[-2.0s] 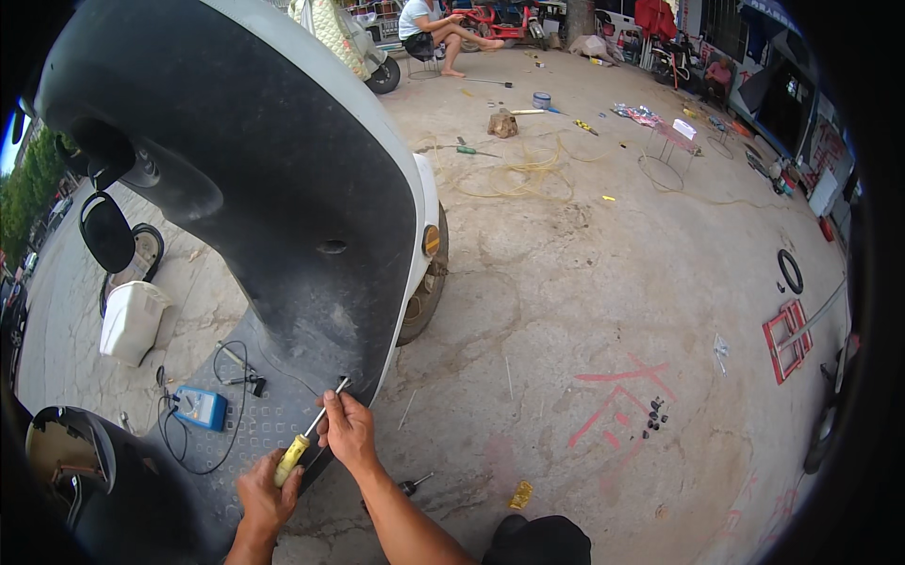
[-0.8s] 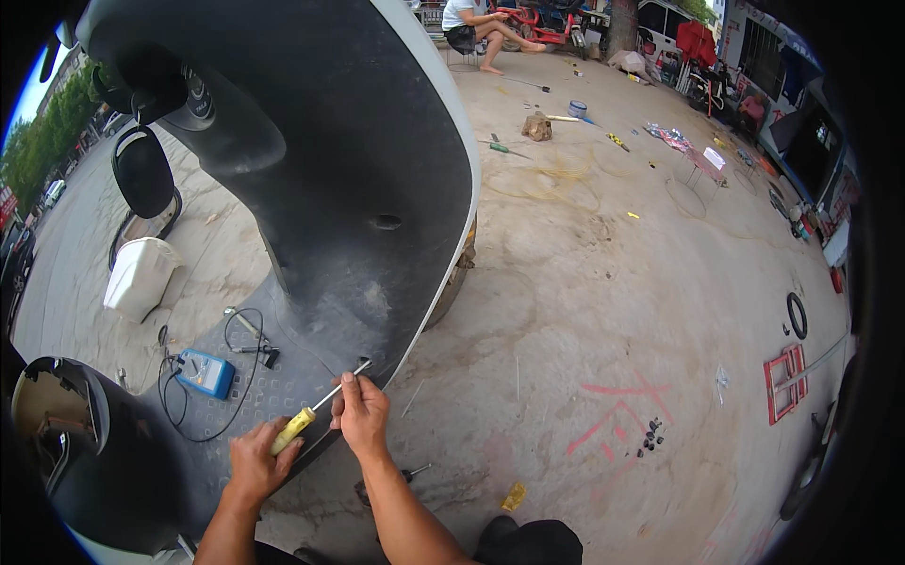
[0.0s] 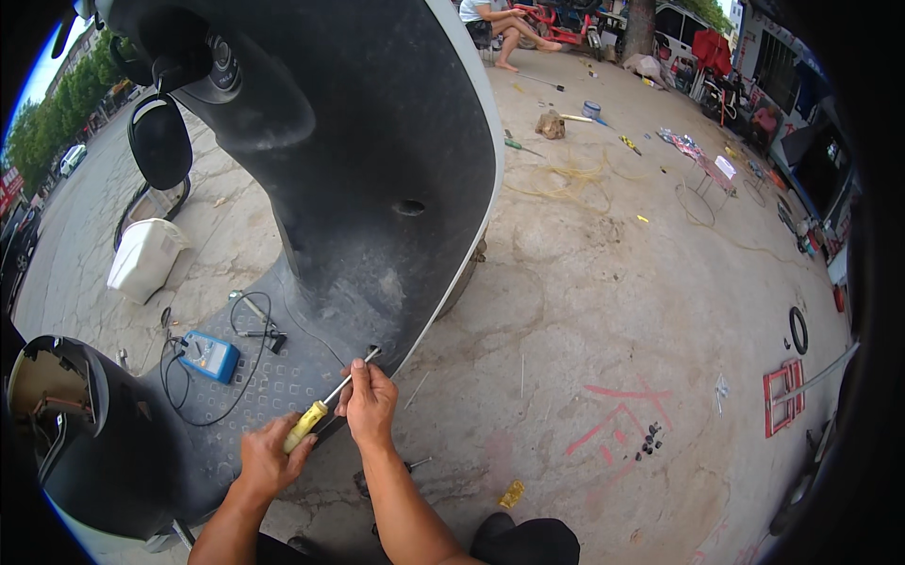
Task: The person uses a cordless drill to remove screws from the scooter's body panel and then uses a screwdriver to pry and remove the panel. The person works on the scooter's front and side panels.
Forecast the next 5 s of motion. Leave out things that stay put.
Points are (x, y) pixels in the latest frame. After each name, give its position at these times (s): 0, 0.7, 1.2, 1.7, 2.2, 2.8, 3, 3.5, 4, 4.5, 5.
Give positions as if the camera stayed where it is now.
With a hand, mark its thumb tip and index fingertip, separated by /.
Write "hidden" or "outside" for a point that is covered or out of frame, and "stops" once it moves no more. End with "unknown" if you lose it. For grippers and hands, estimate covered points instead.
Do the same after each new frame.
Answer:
left hand: (310, 441)/(299, 420) (303, 427)/(309, 427) (282, 445)/(265, 422) (287, 449)/(273, 422) (286, 449)/(273, 423) (288, 444)/(278, 421) (287, 439)/(278, 417) (280, 423)/(284, 418) (285, 442)/(265, 423) (262, 429)/(286, 454) (284, 442)/(279, 440)
right hand: (359, 359)/(343, 377) (359, 360)/(345, 376) (356, 358)/(341, 372) (357, 358)/(344, 375) (354, 358)/(342, 373) (359, 357)/(347, 372) (359, 353)/(346, 368) (350, 359)/(338, 372) (350, 367)/(337, 379) (344, 370)/(329, 384) (356, 363)/(341, 379)

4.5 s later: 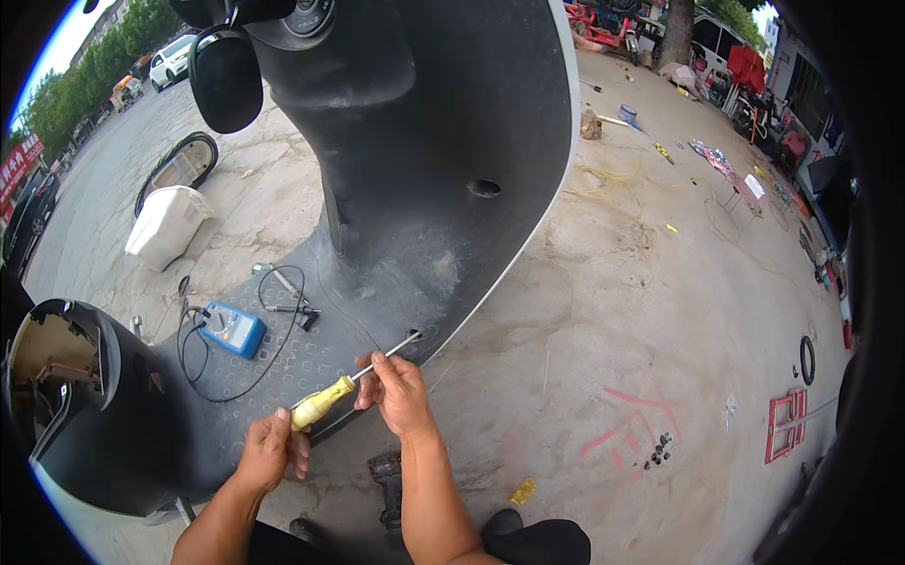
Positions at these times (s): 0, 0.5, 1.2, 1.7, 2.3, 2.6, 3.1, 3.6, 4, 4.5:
left hand: (286, 408)/(307, 435) (308, 423)/(302, 421) (292, 403)/(312, 432) (292, 402)/(311, 426) (297, 402)/(301, 408) (285, 402)/(304, 428) (280, 397)/(299, 426) (294, 409)/(295, 412) (285, 401)/(302, 424) (293, 410)/(299, 417)
right hand: (380, 353)/(362, 366) (393, 347)/(375, 362) (392, 344)/(374, 361) (390, 344)/(372, 362) (394, 341)/(376, 360) (394, 341)/(372, 361) (391, 343)/(372, 357) (394, 341)/(378, 358) (398, 338)/(378, 354) (404, 335)/(384, 352)

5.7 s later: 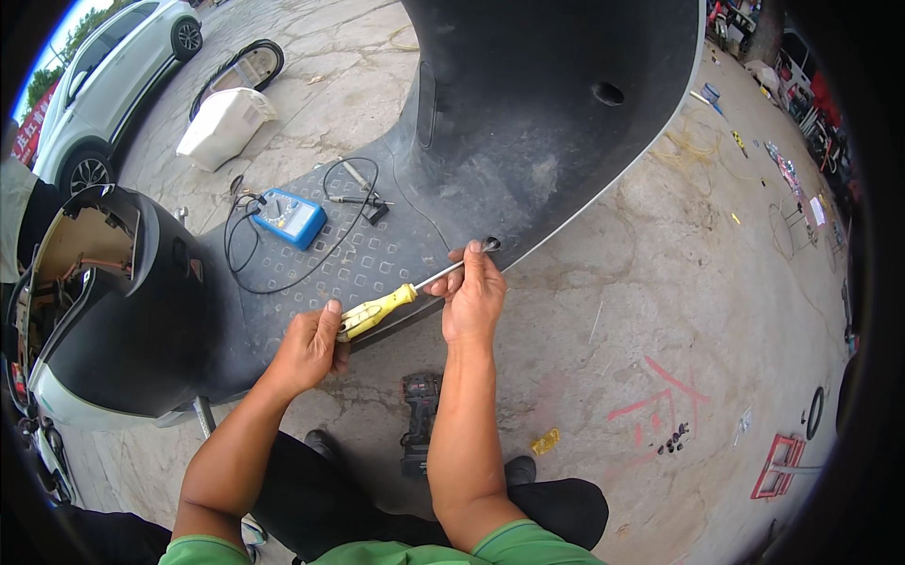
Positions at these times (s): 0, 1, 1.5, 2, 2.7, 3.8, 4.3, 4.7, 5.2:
yellow-handled screwdriver: (413, 291) (375, 324) (391, 330) (434, 384) (421, 403) (603, 481) (601, 538) (593, 534) (577, 540)
small metal screw: (489, 244) (486, 279) (619, 289) (687, 294) (648, 447) hidden hidden hidden hidden
left hand: (337, 303)/(343, 344) (342, 356)/(318, 353) (348, 353)/(316, 358) (386, 398)/(360, 385) (383, 413)/(365, 402) (492, 416)/(492, 400) (479, 414)/(477, 399) (432, 454)/(424, 446) (423, 496)/(409, 461)
right hand: (479, 242)/(454, 257) (508, 272)/(460, 253) (511, 279)/(479, 273) (679, 299)/(667, 294) (631, 459)/(634, 459) (587, 490)/(587, 492) (599, 552)/(601, 546) (585, 556)/(587, 550) outside/(571, 559)

